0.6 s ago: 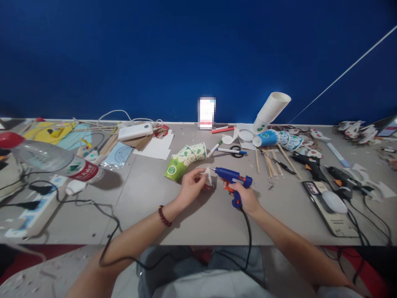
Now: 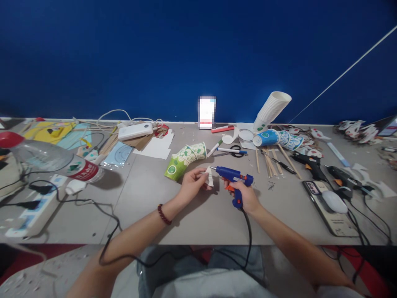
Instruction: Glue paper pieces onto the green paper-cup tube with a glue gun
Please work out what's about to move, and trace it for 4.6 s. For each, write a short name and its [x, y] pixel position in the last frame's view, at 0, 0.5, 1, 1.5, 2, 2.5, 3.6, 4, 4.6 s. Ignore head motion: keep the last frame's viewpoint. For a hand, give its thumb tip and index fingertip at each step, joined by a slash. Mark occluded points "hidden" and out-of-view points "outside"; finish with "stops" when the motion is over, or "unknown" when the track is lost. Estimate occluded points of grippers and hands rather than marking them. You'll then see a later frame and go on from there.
blue glue gun: [234, 176] [235, 176] [235, 176] [234, 177] [234, 177] [234, 177] [229, 194] [226, 193] [234, 179]
right hand: [230, 183]/[225, 181] [236, 177]/[226, 178] [235, 177]/[226, 178] [234, 178]/[225, 178] [235, 178]/[226, 178] [234, 178]/[226, 177] [225, 199]/[224, 187] [222, 200]/[221, 186] [229, 185]/[228, 179]

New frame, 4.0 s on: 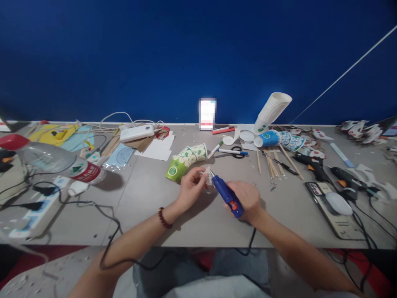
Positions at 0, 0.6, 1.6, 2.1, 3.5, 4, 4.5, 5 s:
blue glue gun: [227, 195] [235, 180] stops
right hand: [223, 202]/[222, 187] [230, 186]/[229, 180] stops

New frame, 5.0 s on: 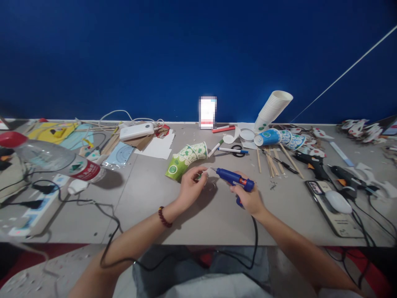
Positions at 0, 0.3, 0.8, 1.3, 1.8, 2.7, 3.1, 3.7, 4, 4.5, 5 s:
right hand: [231, 186]/[228, 179] [232, 186]/[228, 180] [232, 187]/[228, 180] [232, 187]/[228, 181] [231, 187]/[229, 183] [232, 187]/[229, 183] [231, 187]/[228, 181] [232, 188]/[229, 183] [231, 187]/[229, 182] [232, 187]/[229, 182] [238, 180]/[230, 180]

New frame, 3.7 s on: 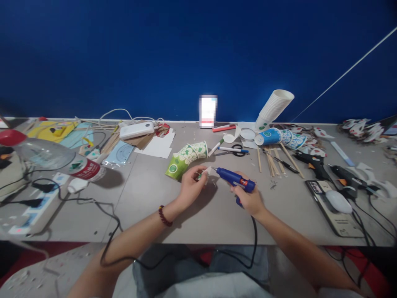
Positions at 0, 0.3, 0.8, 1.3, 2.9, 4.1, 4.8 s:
right hand: [232, 187]/[230, 182] [231, 187]/[229, 181] [232, 186]/[230, 181] [238, 179]/[230, 179] [229, 185]/[224, 185] [232, 186]/[236, 188] unknown

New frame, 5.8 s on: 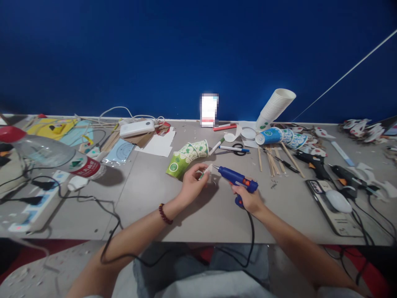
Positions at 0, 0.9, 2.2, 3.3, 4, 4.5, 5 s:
right hand: [233, 186]/[235, 191] [231, 185]/[233, 190] [232, 182]/[229, 181] [238, 178]/[250, 176] [235, 179]/[247, 178] stops

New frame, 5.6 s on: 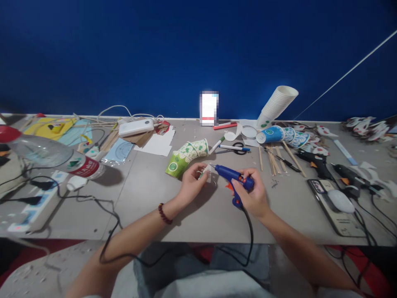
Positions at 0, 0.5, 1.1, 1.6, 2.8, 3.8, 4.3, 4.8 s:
blue glue gun: [234, 176] [234, 176] [235, 177] [239, 175] [242, 176] [238, 179] stops
right hand: [233, 182]/[244, 180] [234, 181]/[244, 180] [235, 182]/[245, 180] [238, 177]/[247, 173] [241, 177]/[243, 172] [232, 182]/[240, 176] [232, 183]/[239, 177] [234, 184]/[237, 174]

